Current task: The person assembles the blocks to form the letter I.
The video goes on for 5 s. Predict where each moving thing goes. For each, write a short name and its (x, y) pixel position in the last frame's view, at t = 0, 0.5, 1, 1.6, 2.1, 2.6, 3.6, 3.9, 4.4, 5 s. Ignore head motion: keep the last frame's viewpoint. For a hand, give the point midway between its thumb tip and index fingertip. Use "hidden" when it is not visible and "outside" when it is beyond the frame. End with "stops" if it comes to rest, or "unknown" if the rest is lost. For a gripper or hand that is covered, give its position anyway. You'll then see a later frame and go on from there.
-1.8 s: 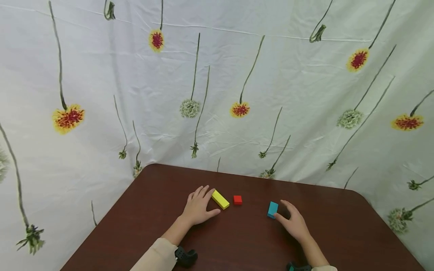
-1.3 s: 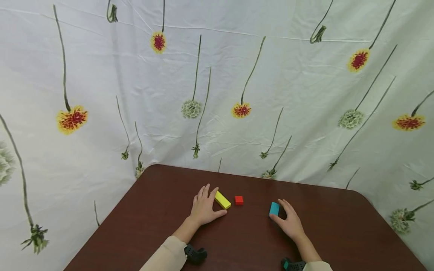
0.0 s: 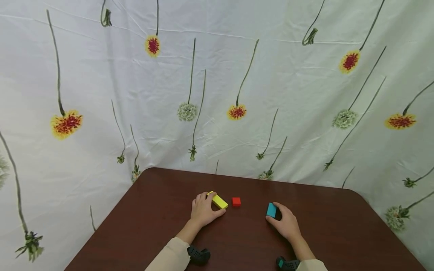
long yellow block: (219, 201) (218, 202) (219, 203) (222, 204) (226, 208) (229, 212) (239, 228) (241, 230) (243, 235) (244, 243)
left hand: (212, 201) (211, 201) (212, 202) (215, 204) (219, 208) (222, 213) (232, 229) (234, 232) (236, 238) (237, 246)

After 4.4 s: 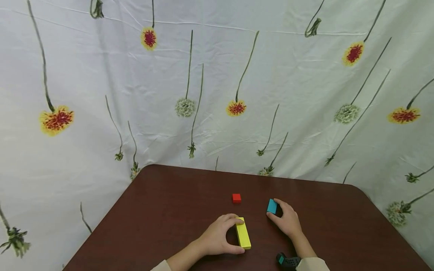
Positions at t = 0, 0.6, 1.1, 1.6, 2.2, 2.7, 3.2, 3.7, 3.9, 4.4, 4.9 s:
long yellow block: (243, 233) (244, 241) stops
blue block: (272, 206) (272, 206) (272, 206) (272, 206) (272, 206) (273, 206) (272, 207) (272, 207) (272, 208) (269, 211) (262, 216)
left hand: (236, 236) (237, 244) stops

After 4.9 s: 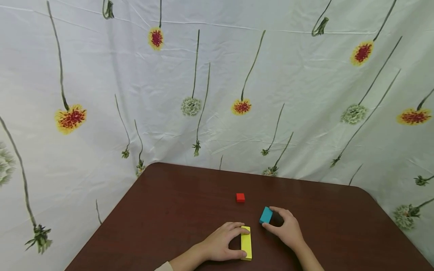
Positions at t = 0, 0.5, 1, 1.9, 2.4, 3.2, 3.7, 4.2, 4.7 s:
blue block: (266, 216) (263, 222) (260, 231) (257, 250) (254, 259) (247, 267) stops
right hand: (257, 214) (253, 221) (250, 229) (246, 249) (245, 256) (239, 266) stops

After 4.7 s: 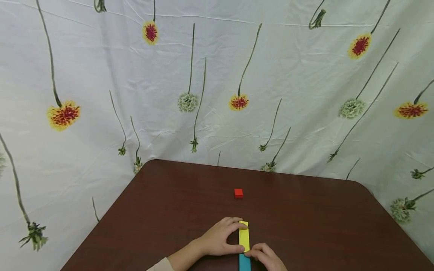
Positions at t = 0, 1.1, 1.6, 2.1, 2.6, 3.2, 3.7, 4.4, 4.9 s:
right hand: (236, 261) (237, 259) (237, 260) (237, 259) (237, 260) (236, 258) (235, 247) stops

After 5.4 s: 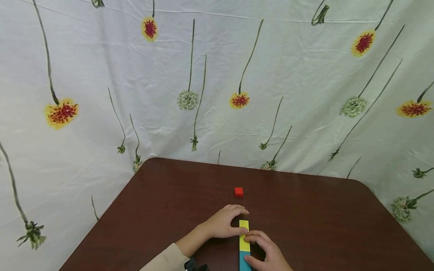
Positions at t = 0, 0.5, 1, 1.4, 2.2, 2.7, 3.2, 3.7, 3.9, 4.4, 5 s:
small red cube: (239, 192) (239, 192) (239, 192) (239, 192) (239, 191) (239, 192) (242, 198) (244, 208) stops
left hand: (239, 220) (233, 202) (229, 191) (229, 191) (230, 190) (230, 191) (232, 198) (233, 206) stops

